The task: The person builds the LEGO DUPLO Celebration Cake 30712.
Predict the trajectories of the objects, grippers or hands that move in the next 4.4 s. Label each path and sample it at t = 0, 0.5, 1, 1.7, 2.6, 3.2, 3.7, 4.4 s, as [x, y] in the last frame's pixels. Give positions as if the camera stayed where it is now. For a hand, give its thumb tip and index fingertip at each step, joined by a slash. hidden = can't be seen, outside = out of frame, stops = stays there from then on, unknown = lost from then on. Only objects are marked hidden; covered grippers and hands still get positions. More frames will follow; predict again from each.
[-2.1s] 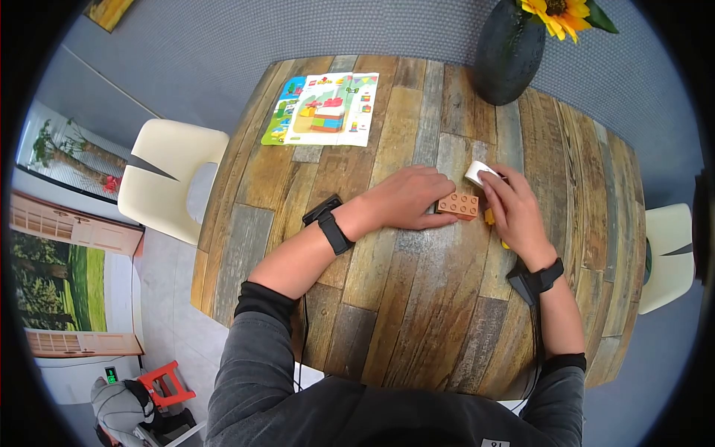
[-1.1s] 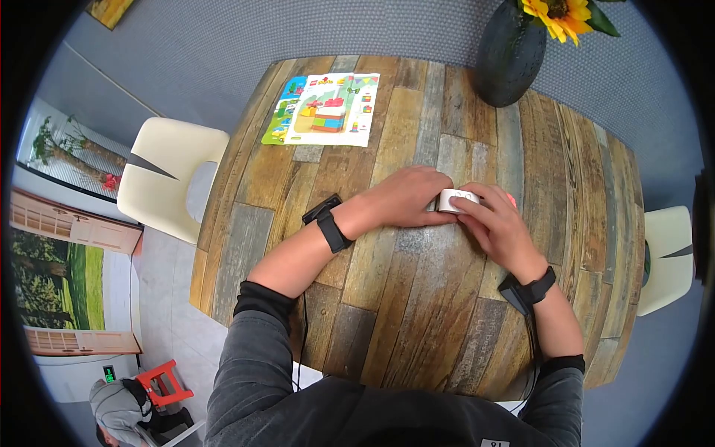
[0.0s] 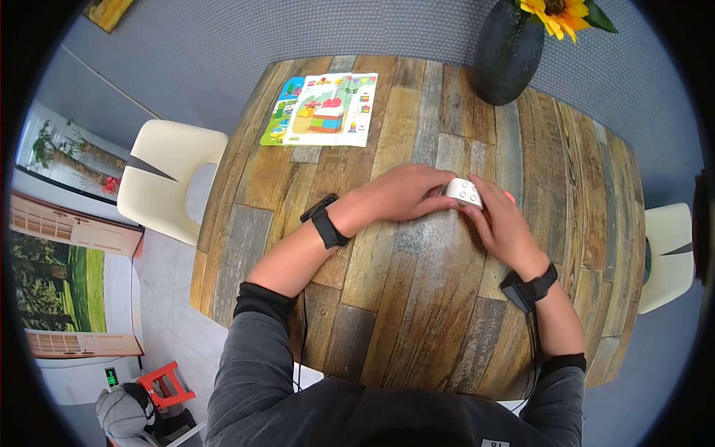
brown, green and coral brick stack: [447, 195] [450, 200] [453, 205] [454, 209] [458, 198] [460, 218] stops
white curved brick: [465, 192] [465, 194] [453, 220] [452, 223] [453, 212] [457, 203] stops
left hand: [453, 205]/[454, 185] [457, 207]/[448, 186] [446, 232]/[445, 192] [444, 236]/[440, 195] [451, 231]/[455, 188] [450, 220]/[440, 193] stops
right hand: [468, 207]/[471, 174] [466, 209]/[468, 180] [452, 233]/[458, 189] [457, 236]/[462, 194] [461, 223]/[465, 192] [472, 209]/[471, 191] [499, 210]/[501, 195] [484, 209]/[484, 174]

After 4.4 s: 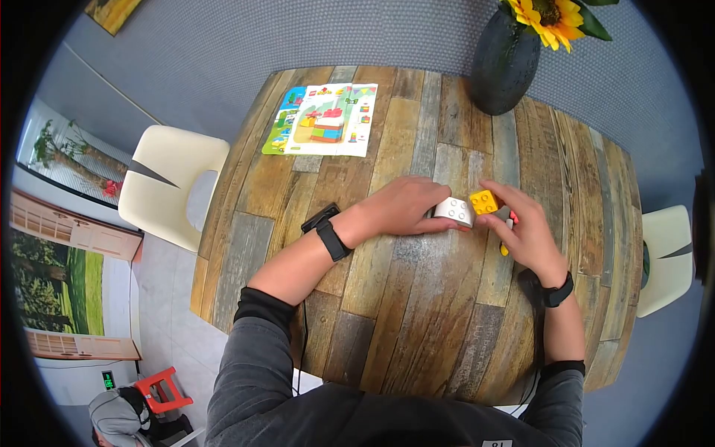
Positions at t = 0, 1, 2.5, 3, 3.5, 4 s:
yellow square brick: [483, 202] [470, 210] [471, 208] [470, 209] stops
left hand: [450, 227]/[441, 201] [452, 226]/[442, 204] [457, 222]/[463, 194] [455, 225]/[459, 198] [455, 226]/[454, 201] [454, 227]/[451, 203]
right hand: [482, 217]/[481, 183] [466, 225]/[474, 194] [466, 224]/[472, 194] [467, 224]/[471, 195] [463, 227]/[468, 197] [463, 228]/[466, 200]

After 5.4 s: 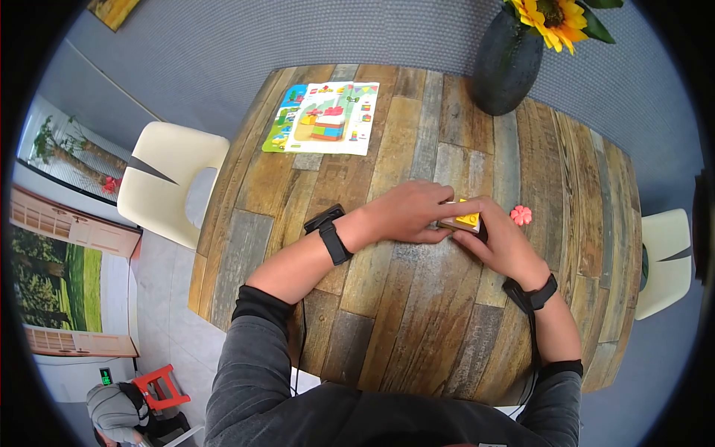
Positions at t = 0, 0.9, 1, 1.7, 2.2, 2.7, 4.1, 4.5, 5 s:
white curved brick: [452, 220] [451, 219] [451, 219] [453, 218] [455, 205] [460, 221] hidden hidden [452, 218]
pink flower piece: [521, 215] [521, 215] [521, 215] [521, 215] [521, 215] hidden [490, 200] [481, 202] [476, 206]
right hand: [458, 232]/[461, 207] [460, 226]/[468, 209] [460, 226]/[468, 208] [461, 222]/[465, 206] [461, 223]/[465, 205] [487, 249]/[482, 194] [485, 211]/[488, 187] [480, 212]/[479, 188] [482, 213]/[479, 194]

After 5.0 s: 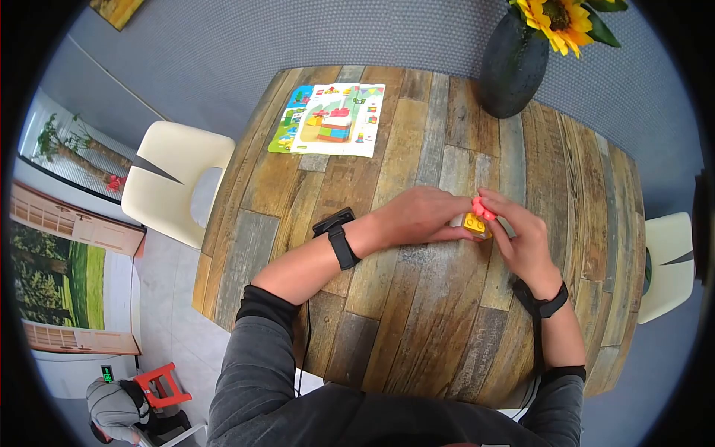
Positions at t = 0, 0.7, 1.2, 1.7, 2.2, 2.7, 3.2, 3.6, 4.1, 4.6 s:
white toy candle with yellow flame: [487, 234] hidden hidden [519, 201] [506, 206] [497, 205] stops
left hand: [463, 237]/[477, 205] [472, 235]/[475, 191] [468, 239]/[470, 206] [467, 239]/[472, 207] [468, 242]/[473, 208] [469, 242]/[474, 207] [461, 243]/[463, 215] [450, 176]/[440, 173] [423, 178]/[412, 175] [422, 178]/[411, 174]
right hand: [488, 216]/[485, 197] [492, 231]/[485, 210] [528, 200]/[521, 181] [516, 214]/[513, 194] [498, 212]/[509, 184] [489, 215]/[499, 191] [512, 201]/[510, 192] [495, 213]/[500, 210] [492, 219]/[496, 212] [501, 205]/[507, 201]

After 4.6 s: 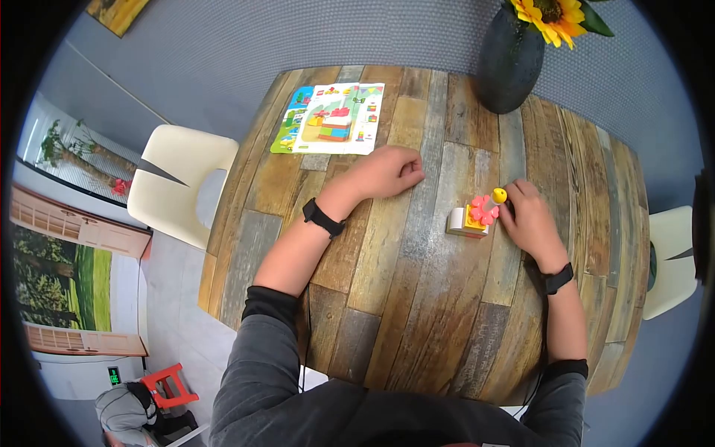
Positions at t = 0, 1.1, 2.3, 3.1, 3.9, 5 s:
left hand: [422, 175]/[411, 171] [421, 176]/[412, 171] [424, 173]/[415, 170] [404, 185]/[398, 183] [391, 206]/[384, 203] [389, 215]/[384, 214]
right hand: [502, 200]/[507, 196] [493, 206]/[498, 198] [501, 202]/[507, 198] [492, 216]/[493, 208] [503, 244]/[505, 238] [504, 249]/[504, 235]

